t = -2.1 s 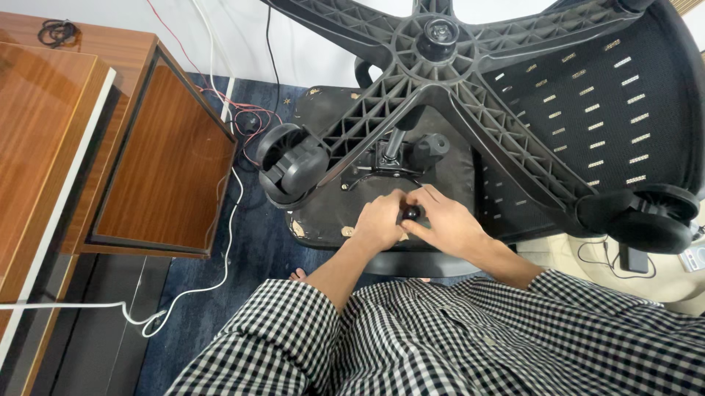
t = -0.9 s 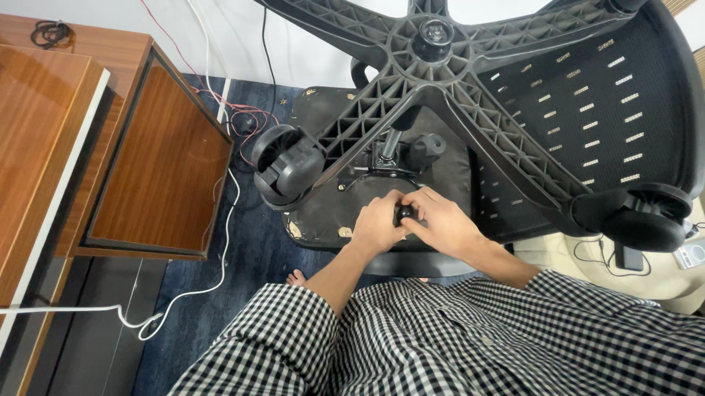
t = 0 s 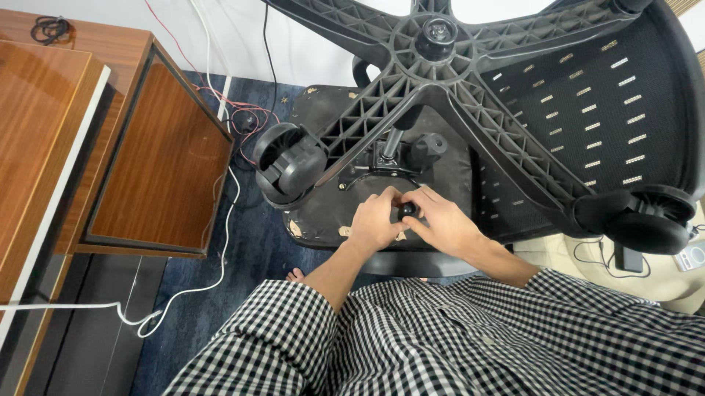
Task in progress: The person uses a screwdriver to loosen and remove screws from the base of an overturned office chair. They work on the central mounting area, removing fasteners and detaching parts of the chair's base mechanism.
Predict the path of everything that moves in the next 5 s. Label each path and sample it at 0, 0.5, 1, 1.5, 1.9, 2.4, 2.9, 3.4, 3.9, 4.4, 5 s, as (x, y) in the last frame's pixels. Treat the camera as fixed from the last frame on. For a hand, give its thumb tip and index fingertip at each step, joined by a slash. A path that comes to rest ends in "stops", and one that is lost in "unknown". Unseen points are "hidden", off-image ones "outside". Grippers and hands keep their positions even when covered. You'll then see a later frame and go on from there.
black-handled screwdriver: (407, 209) (407, 206) (401, 208) (404, 209) (409, 214) (406, 208) (409, 208) (411, 219) stops
left hand: (406, 224)/(399, 200) (405, 220)/(397, 199) (405, 224)/(398, 203) (405, 223)/(401, 189) (409, 227)/(406, 190) (408, 222)/(403, 194) (409, 221)/(401, 187) (409, 237)/(404, 213) (410, 237)/(409, 210) (413, 234)/(410, 211) (407, 229)/(406, 209)
right hand: (407, 223)/(405, 200) (411, 217)/(403, 198) (408, 222)/(406, 197) (408, 220)/(403, 200) (407, 224)/(406, 205) (407, 221)/(405, 199) (409, 223)/(410, 201) (401, 234)/(420, 213) (406, 229)/(419, 212) (406, 232)/(423, 213) (409, 234)/(409, 213)

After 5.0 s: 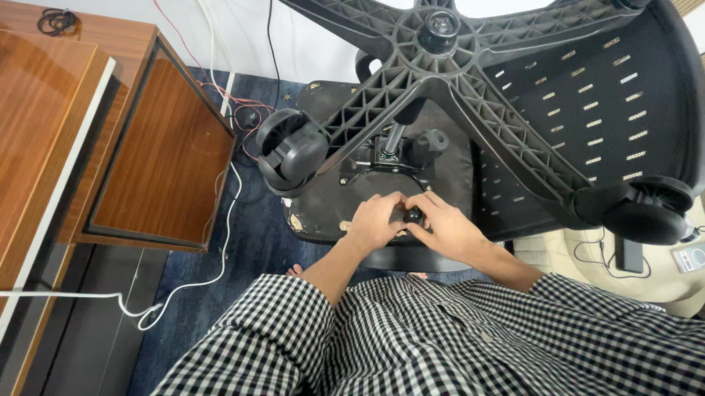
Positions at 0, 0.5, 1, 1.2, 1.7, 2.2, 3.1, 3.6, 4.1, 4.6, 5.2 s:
black-handled screwdriver: (413, 215) (411, 214) (415, 220) (416, 222) (427, 237) (414, 212) (402, 210) (411, 213) (391, 204) (387, 212) (386, 213)
left hand: (407, 224)/(406, 204) (403, 219)/(404, 201) (405, 228)/(403, 215) (404, 230)/(406, 217) (399, 235)/(402, 227) (402, 233)/(403, 230) (401, 212)/(397, 214) (398, 234)/(398, 232) (385, 222)/(382, 218) stops
right hand: (408, 228)/(409, 207) (414, 223)/(407, 203) (410, 232)/(410, 214) (416, 233)/(415, 213) (446, 246)/(452, 234) (424, 224)/(419, 235) (407, 216)/(397, 221) (415, 218)/(409, 225) (393, 217)/(389, 219) (382, 235)/(380, 234) (386, 236)/(383, 230)

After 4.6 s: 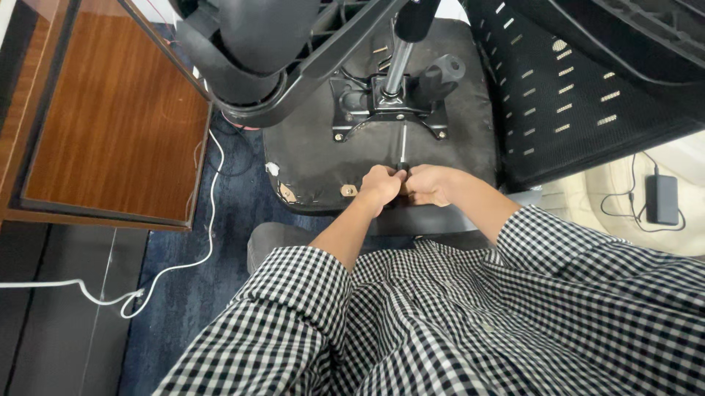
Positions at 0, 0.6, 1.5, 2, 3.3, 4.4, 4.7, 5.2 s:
left hand: (403, 173)/(398, 176) (407, 173)/(399, 178) (405, 173)/(400, 177) (407, 170)/(399, 177) (393, 168)/(398, 170) (401, 160)/(394, 172) stops
right hand: (398, 194)/(395, 193) (403, 193)/(400, 188) (404, 191)/(402, 188) (402, 187)/(400, 185) (398, 182)/(401, 194) (404, 169)/(398, 179) (403, 173)/(400, 177) (405, 179)/(399, 189)

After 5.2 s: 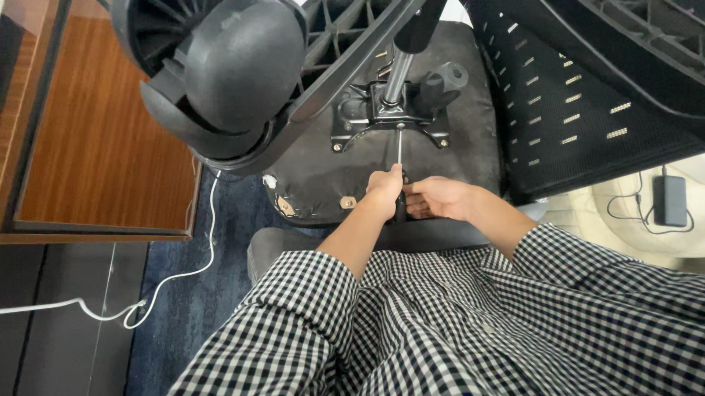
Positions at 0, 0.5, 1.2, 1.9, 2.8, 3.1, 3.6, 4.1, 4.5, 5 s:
left hand: (398, 166)/(404, 182) (413, 178)/(401, 187) (410, 174)/(397, 184) (402, 176)/(401, 172) (408, 178)/(401, 177) (403, 177)/(403, 175) (404, 178)/(397, 177) (410, 176)/(396, 183) (414, 178)/(396, 179) (412, 182)/(398, 188)

